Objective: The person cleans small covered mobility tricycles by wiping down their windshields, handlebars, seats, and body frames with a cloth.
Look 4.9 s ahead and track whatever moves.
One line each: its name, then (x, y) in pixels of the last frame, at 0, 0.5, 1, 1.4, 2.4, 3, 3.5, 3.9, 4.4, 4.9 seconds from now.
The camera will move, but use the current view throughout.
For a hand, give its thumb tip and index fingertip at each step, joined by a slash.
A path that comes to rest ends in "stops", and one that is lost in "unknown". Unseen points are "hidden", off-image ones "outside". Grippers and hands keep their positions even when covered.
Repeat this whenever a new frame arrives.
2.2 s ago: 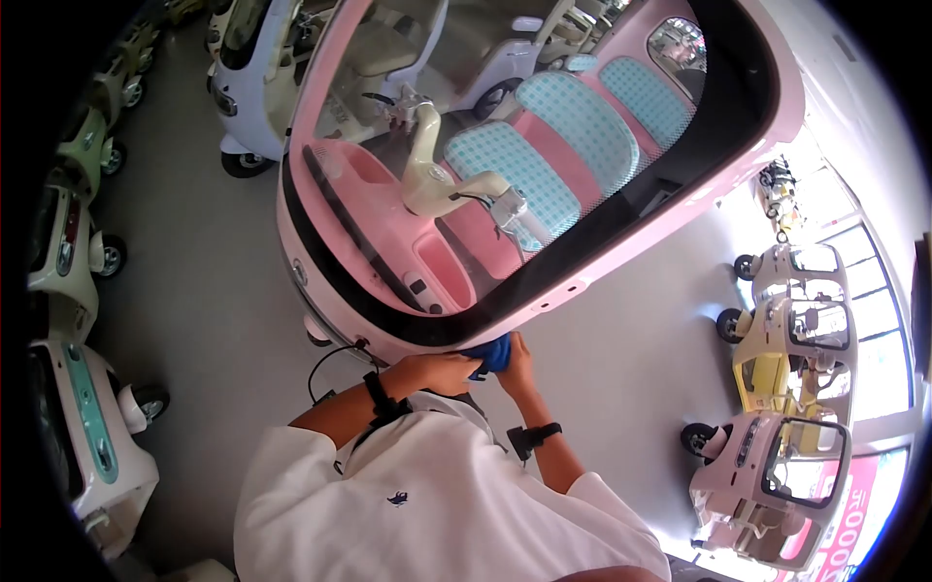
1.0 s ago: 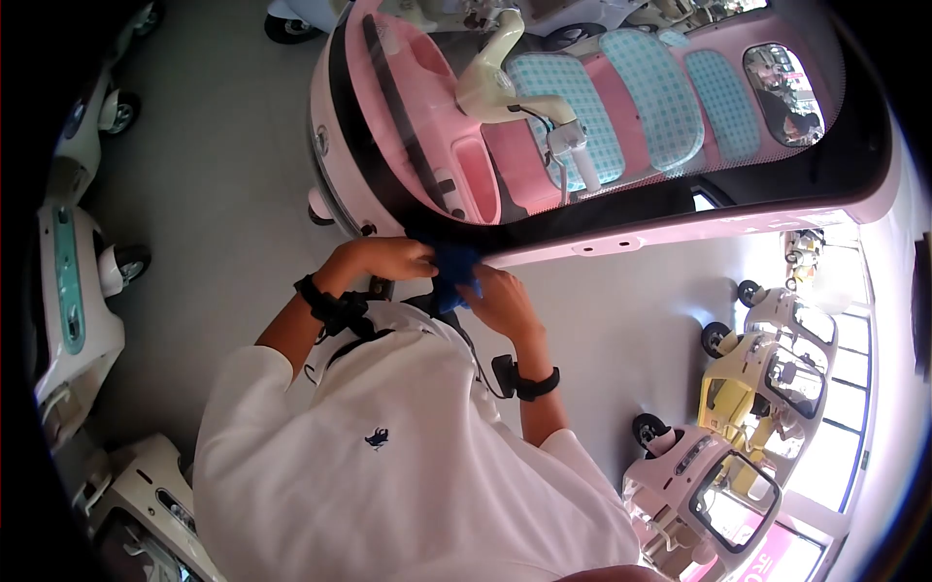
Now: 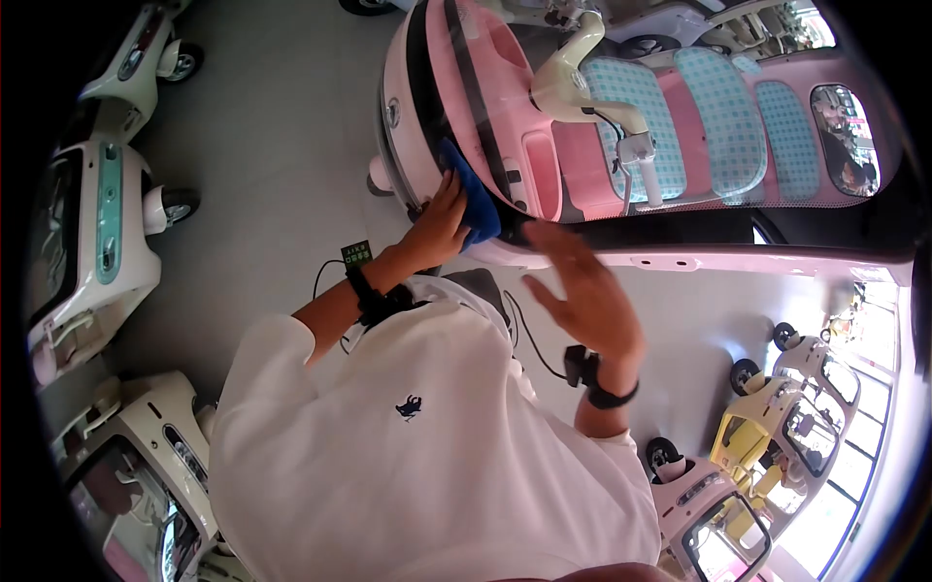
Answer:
blue cleaning cloth: (475, 201) (444, 129) (394, 111) (412, 127) (574, 249) (572, 229) (625, 238) (580, 250) (586, 262) (659, 285)
left hand: (461, 228)/(468, 183) (434, 78)/(431, 69) (399, 79)/(387, 71) (407, 108)/(401, 107) (572, 232)/(573, 224) (552, 197)/(559, 182) (621, 248)/(624, 222) (567, 257)/(569, 225) (579, 267)/(592, 249) (647, 293)/(653, 272)
right hand: (546, 280)/(549, 233) (754, 248)/(797, 285) (769, 235)/(799, 274) (766, 237)/(793, 277) (748, 254)/(785, 278) (597, 289)/(606, 303) (637, 277)/(635, 281) (605, 276)/(614, 273) (594, 280)/(611, 269) (665, 290)/(701, 271)

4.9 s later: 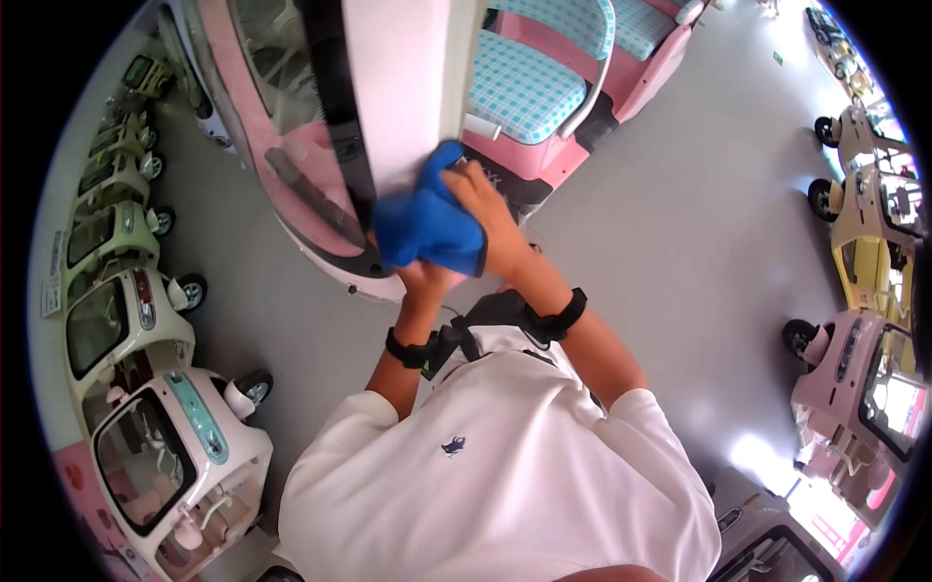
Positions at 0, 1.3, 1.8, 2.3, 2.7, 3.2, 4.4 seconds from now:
blue cleaning cloth: (431, 223) (456, 135) (457, 147) stops
left hand: (446, 235)/(423, 217) (448, 138)/(438, 143) (465, 154)/(457, 173) (447, 129)/(442, 136) (442, 128)/(441, 139) (453, 144)/(448, 153) (461, 149)/(455, 161)
right hand: (444, 220)/(439, 174) (450, 129)/(468, 106) (475, 133)/(475, 117) (462, 135)/(478, 121) (455, 131)/(465, 116) (477, 136)/(460, 120) (474, 143)/(496, 132)

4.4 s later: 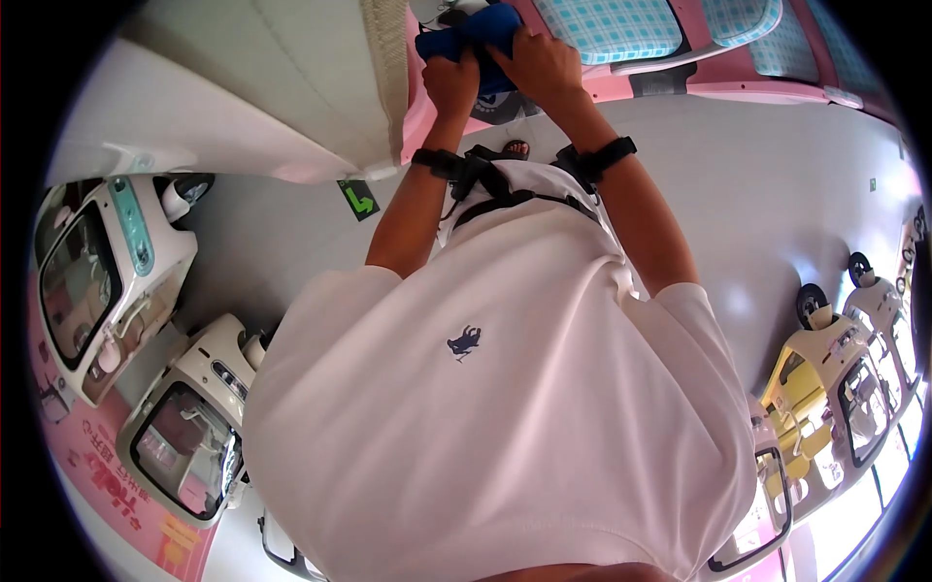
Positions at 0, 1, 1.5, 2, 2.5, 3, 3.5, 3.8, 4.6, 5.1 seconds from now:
blue cleaning cloth: (476, 42) (474, 50) (476, 46) (488, 58) (482, 54) (481, 65) (483, 61) (484, 67) (480, 54) (489, 42)
left hand: (471, 45)/(458, 52) (479, 50)/(468, 51) (460, 28)/(461, 23) (481, 51)/(465, 56) (481, 45)/(472, 37) (479, 64)/(471, 55) (480, 53)/(469, 47) (482, 58)/(469, 59) (473, 36)/(461, 38) (492, 41)/(472, 35)
right hand: (485, 51)/(525, 48) (495, 44)/(517, 36) (468, 25)/(510, 33) (499, 57)/(527, 53) (481, 40)/(516, 31) (497, 57)/(527, 41) (489, 52)/(523, 37) (495, 52)/(528, 50) (487, 41)/(514, 21) (521, 33)/(535, 12)

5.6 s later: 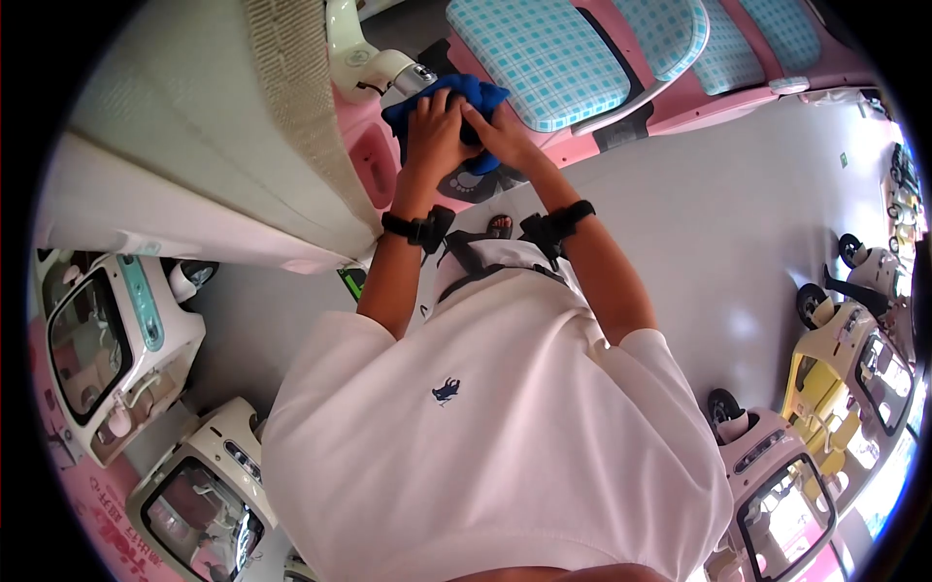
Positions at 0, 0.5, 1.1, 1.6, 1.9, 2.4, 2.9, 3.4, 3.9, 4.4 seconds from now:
blue cleaning cloth: (454, 108) (453, 124) (445, 126) (449, 226) (363, 296) (261, 262) (275, 262) (253, 249) (211, 206) (197, 208)
left hand: (479, 146)/(466, 100) (480, 140)/(467, 125) (475, 139)/(468, 124) (468, 243)/(458, 227) (355, 304)/(325, 294) (286, 256)/(268, 234) (305, 254)/(276, 243) (283, 245)/(260, 234) (252, 204)/(211, 192) (240, 217)/(208, 190)
right hand: (464, 107)/(484, 95) (470, 134)/(482, 130) (472, 137)/(480, 113) (477, 231)/(467, 205) (421, 286)/(398, 300) (293, 298)/(275, 308) (283, 288)/(284, 302) (252, 272)/(244, 276) (231, 267)/(219, 269) (197, 248)/(155, 246)

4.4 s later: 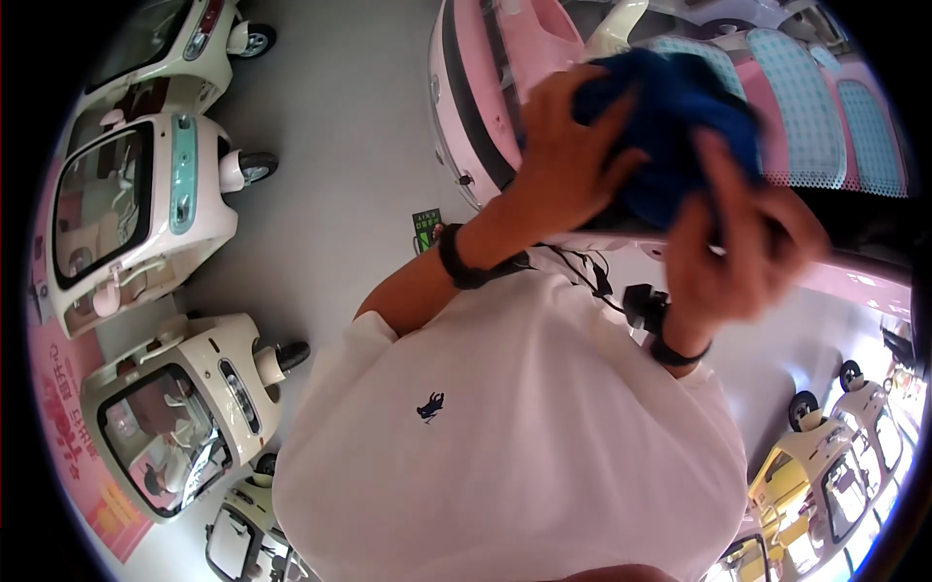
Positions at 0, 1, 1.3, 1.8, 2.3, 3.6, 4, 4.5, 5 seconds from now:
blue cleaning cloth: (673, 128) (501, 123) (526, 113) (469, 118) (464, 54) (439, 85) (465, 14) (438, 42) outside
left hand: (627, 155)/(626, 100) (501, 183)/(517, 137) (515, 186)/(533, 124) (464, 158)/(465, 129) (445, 107)/(464, 64) (413, 113)/(439, 93) (436, 22)/outside (421, 47)/(435, 26) outside
right hand: (705, 188)/(701, 139) (489, 212)/(495, 153) (516, 180)/(537, 128) (471, 159)/(469, 131) (449, 119)/(465, 72) (394, 126)/(424, 105) (448, 57)/(473, 43) (427, 63)/(444, 54) outside

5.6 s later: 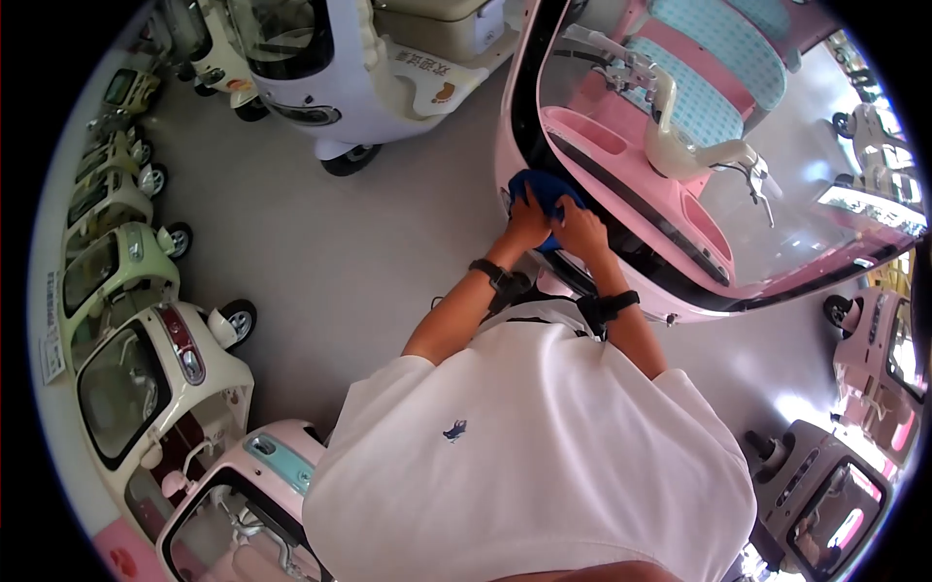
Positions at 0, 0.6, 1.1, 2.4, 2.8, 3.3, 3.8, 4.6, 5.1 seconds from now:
blue cleaning cloth: (545, 199) (700, 150) (692, 141) (509, 114) (532, 68) (534, 88) (533, 121) (420, 78) outside
left hand: (547, 216)/(526, 181) (672, 176)/(666, 141) (628, 178)/(636, 172) (499, 166)/(506, 152) (511, 113)/(515, 96) (516, 113)/(520, 99) (509, 132)/(517, 118) (410, 87)/(412, 79) (309, 4)/outside
right hand: (558, 217)/(564, 202) (676, 167)/(727, 154) (637, 144)/(671, 118) (499, 135)/(501, 107) (526, 91)/(532, 62) (528, 91)/(537, 74) (528, 127)/(538, 111) (418, 84)/(426, 65) outside

